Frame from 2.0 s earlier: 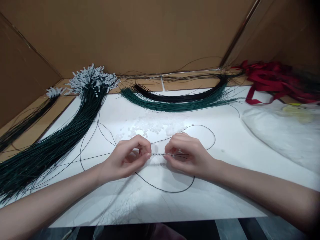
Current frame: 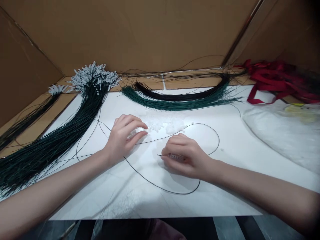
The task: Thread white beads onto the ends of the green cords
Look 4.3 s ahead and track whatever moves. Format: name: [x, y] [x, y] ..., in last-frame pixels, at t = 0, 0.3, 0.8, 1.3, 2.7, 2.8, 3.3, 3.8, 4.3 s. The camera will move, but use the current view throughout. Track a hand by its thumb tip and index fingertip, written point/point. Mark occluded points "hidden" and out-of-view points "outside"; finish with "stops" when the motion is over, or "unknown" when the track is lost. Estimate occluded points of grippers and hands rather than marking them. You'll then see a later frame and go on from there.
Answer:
small white bead: hidden [148, 134] [153, 145] [157, 155] [158, 158] stops
left hand: [146, 132]/[146, 131] [146, 133]/[146, 135] [149, 145]/[152, 146] [156, 156]/[155, 148] [157, 159]/[159, 145] stops

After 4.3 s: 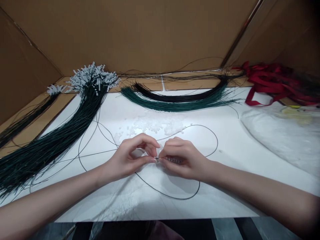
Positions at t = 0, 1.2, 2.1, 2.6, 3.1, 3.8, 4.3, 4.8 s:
long dark cord with white beaded end: [170, 159] [171, 160] [167, 161] [167, 161] [166, 161] [163, 159] [162, 155] [161, 154]
left hand: [155, 160]/[158, 148] [157, 161]/[158, 149] [156, 161]/[157, 151] [156, 160]/[158, 150] [157, 160]/[157, 150] [158, 160]/[158, 148] [155, 159]/[157, 147] [155, 154]/[158, 146]
right hand: [164, 160]/[164, 166] [164, 160]/[165, 166] [162, 162]/[164, 168] [162, 163]/[165, 169] [162, 162]/[164, 168] [160, 159]/[160, 163] [157, 158]/[163, 156] [160, 157]/[160, 157]

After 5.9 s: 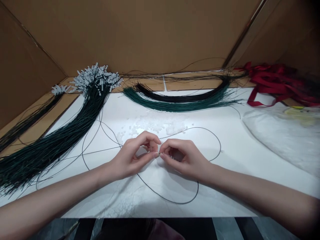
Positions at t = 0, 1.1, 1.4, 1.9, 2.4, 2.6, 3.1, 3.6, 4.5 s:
right hand: [163, 156]/[162, 158] [164, 159]/[162, 160] [163, 159]/[162, 162] [164, 159]/[162, 161] [162, 159]/[162, 161] [162, 158]/[162, 161] [162, 158]/[164, 162] [162, 159]/[166, 163] [161, 159]/[163, 163]

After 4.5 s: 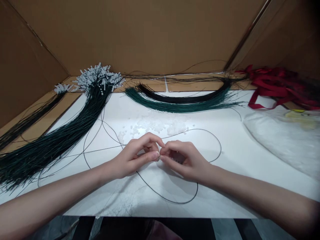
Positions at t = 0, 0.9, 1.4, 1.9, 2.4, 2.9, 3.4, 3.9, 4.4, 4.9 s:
long dark cord with white beaded end: [163, 157] [165, 159] [163, 160] [161, 158] [159, 151] [159, 153] [160, 152] [157, 141] hidden hidden
left hand: [158, 154]/[163, 148] [162, 158]/[168, 148] [160, 156]/[167, 147] [157, 152]/[166, 148] [152, 150]/[157, 143] [156, 154]/[155, 152] [154, 151]/[154, 150] [155, 147]/[157, 133] [168, 102]/[162, 108] [131, 38]/[130, 6]
right hand: [162, 159]/[163, 163] [159, 159]/[168, 157] [157, 164]/[166, 158] [157, 164]/[165, 158] [163, 157]/[168, 161] [162, 160]/[167, 162] [164, 163]/[170, 163] [165, 157]/[170, 156] unknown

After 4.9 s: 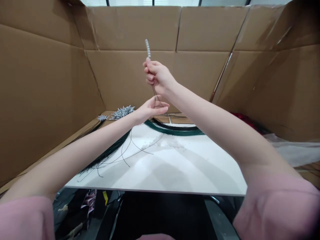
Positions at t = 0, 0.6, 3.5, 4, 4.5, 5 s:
long dark cord with white beaded end: [149, 51] [166, 44] hidden hidden hidden hidden
left hand: [167, 109]/[165, 101] [122, 104]/[120, 110] unknown
right hand: [149, 56]/[147, 66] [164, 50]/[165, 56] [140, 136]/[137, 136] [132, 148]/[129, 145] [132, 149]/[130, 150] [131, 151]/[132, 154]

